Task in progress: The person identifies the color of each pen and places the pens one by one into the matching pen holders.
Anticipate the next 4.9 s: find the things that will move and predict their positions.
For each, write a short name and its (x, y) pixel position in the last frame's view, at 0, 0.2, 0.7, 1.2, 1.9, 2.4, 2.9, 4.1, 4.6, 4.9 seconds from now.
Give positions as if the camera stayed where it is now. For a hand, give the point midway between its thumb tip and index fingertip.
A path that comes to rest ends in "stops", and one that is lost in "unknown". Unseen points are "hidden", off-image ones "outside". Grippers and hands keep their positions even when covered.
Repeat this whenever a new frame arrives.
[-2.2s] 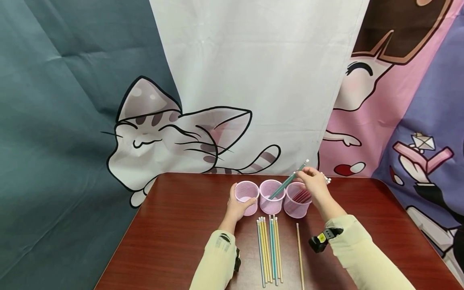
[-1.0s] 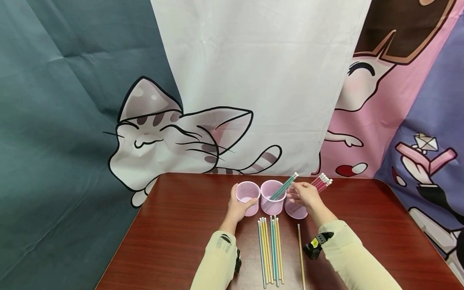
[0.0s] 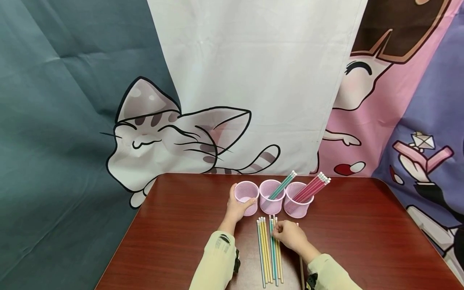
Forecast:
teal pencil: (274, 252) (274, 252) (275, 252) (273, 250) (275, 235) (279, 216) (281, 203) (289, 181) (283, 190) (283, 194)
right hand: (276, 236) (276, 238) (274, 238) (273, 237) (276, 222) (283, 204) (285, 194) (294, 176) stops

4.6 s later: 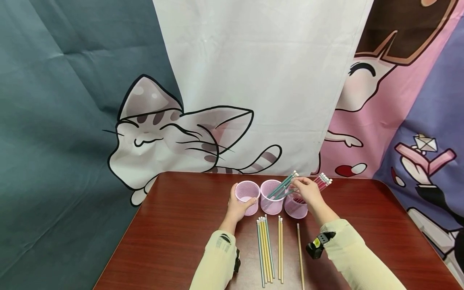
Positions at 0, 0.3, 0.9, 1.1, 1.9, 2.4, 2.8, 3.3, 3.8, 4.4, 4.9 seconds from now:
teal pencil: (270, 246) (270, 246) (270, 246) (270, 246) (271, 246) (272, 246) (272, 241) (275, 225) (278, 207) (283, 185) (285, 186)
right hand: (294, 181) (295, 180) (277, 198) (270, 220) (271, 234) (271, 235) (271, 231) (275, 216) (279, 199) (290, 180) (292, 184)

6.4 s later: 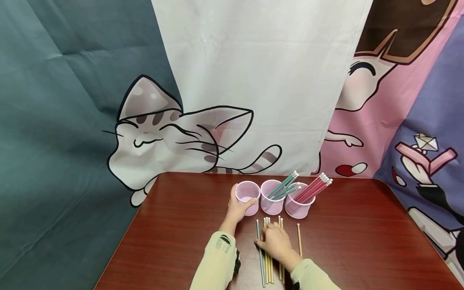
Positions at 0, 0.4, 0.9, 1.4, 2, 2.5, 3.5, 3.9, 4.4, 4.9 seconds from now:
teal pencil: (261, 254) (260, 251) (265, 237) (274, 211) (283, 184) (285, 184) hidden hidden hidden hidden
left hand: (246, 192) (246, 192) (246, 192) (246, 193) (246, 193) (246, 191) (243, 192) (236, 206) (264, 238) (262, 240)
right hand: (260, 243) (260, 240) (265, 228) (274, 205) (287, 181) (292, 181) (320, 196) (306, 199) (302, 196) (302, 196)

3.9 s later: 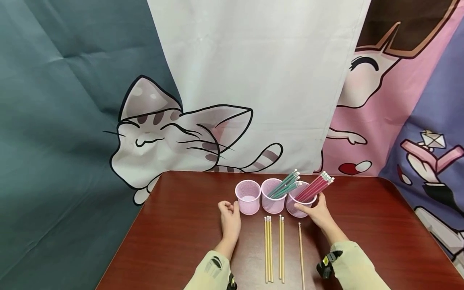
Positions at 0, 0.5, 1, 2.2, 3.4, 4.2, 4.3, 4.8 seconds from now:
yellow pencil: (266, 250) (266, 250) (264, 249) (254, 210) (237, 189) (237, 193) stops
left hand: (236, 204) (263, 237) (262, 238) (250, 201) (231, 185) (230, 197) (233, 206) (264, 235)

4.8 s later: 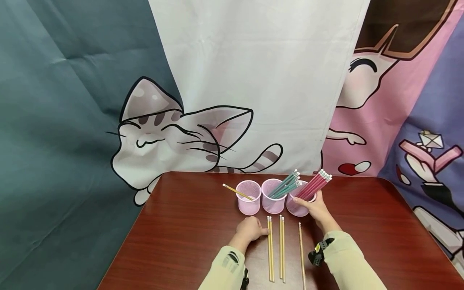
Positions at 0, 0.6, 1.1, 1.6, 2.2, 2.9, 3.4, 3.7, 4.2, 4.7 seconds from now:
yellow pencil: (269, 248) (269, 250) (263, 250) (259, 239) (246, 192) (239, 193) stops
left hand: (264, 235) (265, 236) (264, 234) (262, 228) (241, 186) (236, 192) (236, 201) (244, 219) (268, 233) (268, 238)

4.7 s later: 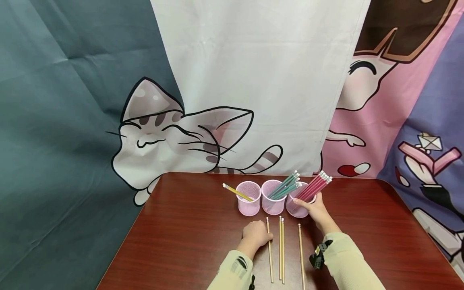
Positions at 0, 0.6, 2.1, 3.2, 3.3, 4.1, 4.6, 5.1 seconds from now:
yellow pencil: (270, 250) (265, 247) (237, 184) (239, 196) stops
left hand: (268, 239) (266, 236) (232, 183) (237, 201) (237, 202) (262, 226) (278, 241) (273, 243)

